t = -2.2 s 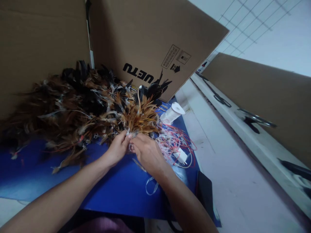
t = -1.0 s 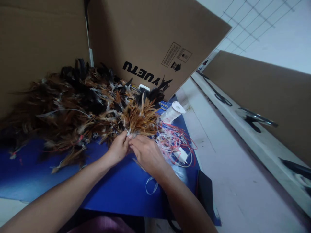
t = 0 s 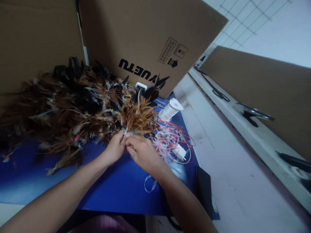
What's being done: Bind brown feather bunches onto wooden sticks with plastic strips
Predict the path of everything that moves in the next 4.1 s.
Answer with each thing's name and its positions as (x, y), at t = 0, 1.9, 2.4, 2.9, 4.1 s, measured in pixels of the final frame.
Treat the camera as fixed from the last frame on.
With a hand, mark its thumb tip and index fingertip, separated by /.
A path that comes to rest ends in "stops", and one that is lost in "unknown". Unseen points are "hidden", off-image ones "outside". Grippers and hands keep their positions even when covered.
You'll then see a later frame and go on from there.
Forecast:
brown feather bundle on wooden stick: (136, 115) (187, 191) (161, 138) (150, 129) (148, 127)
right hand: (128, 146)/(125, 150) (153, 159)/(150, 158) unknown

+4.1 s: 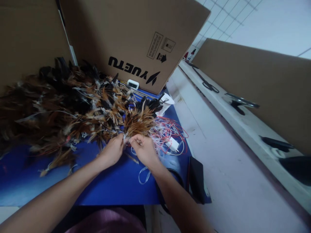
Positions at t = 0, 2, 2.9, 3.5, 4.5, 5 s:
brown feather bundle on wooden stick: (138, 123) (141, 121) (136, 120) (129, 111) (128, 116) (121, 120)
left hand: (126, 139)/(124, 144) (128, 142)/(124, 146) (131, 135)/(126, 140) (120, 130)/(121, 131) (116, 132)/(119, 131) (119, 136)/(120, 140)
right hand: (132, 140)/(130, 144) (135, 137)/(131, 138) (132, 140)/(130, 145) (124, 131)/(122, 132) (124, 134)/(125, 137) (122, 141)/(124, 144)

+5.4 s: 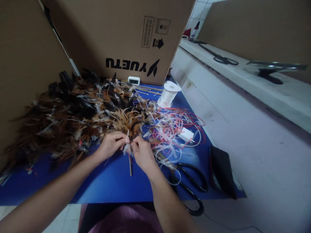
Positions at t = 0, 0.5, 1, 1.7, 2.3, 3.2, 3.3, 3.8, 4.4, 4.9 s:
left hand: (129, 140)/(129, 144) (130, 144)/(127, 144) (129, 145)/(130, 146) (126, 145)/(127, 148) (127, 146)/(124, 148) (127, 148)/(127, 151) (127, 149)/(127, 151) (122, 150)/(126, 152) (121, 151)/(122, 151) (115, 150)/(119, 151)
right hand: (134, 143)/(132, 146) (136, 145)/(133, 147) (133, 144)/(133, 148) (134, 145)/(128, 142) (132, 147)/(129, 151) (133, 143)/(126, 141) (132, 142)/(126, 141) (132, 142)/(126, 141) (129, 142)/(124, 140) (126, 142)/(121, 142)

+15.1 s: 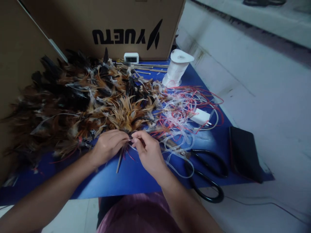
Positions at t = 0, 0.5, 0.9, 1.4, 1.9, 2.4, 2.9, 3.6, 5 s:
left hand: (127, 140)/(130, 140) (126, 139)/(128, 140) (126, 138)/(126, 139) (127, 138)/(124, 139) (127, 138)/(124, 138) (127, 138)/(123, 139) (122, 137)/(124, 137) (122, 133)/(120, 131) (122, 133)/(122, 129)
right hand: (136, 139)/(131, 137) (133, 138)/(128, 139) (133, 138)/(130, 139) (133, 139)/(130, 140) (133, 141)/(130, 143) (133, 142)/(130, 144) (131, 133)/(125, 132) (130, 129)/(123, 127) (131, 132)/(126, 129)

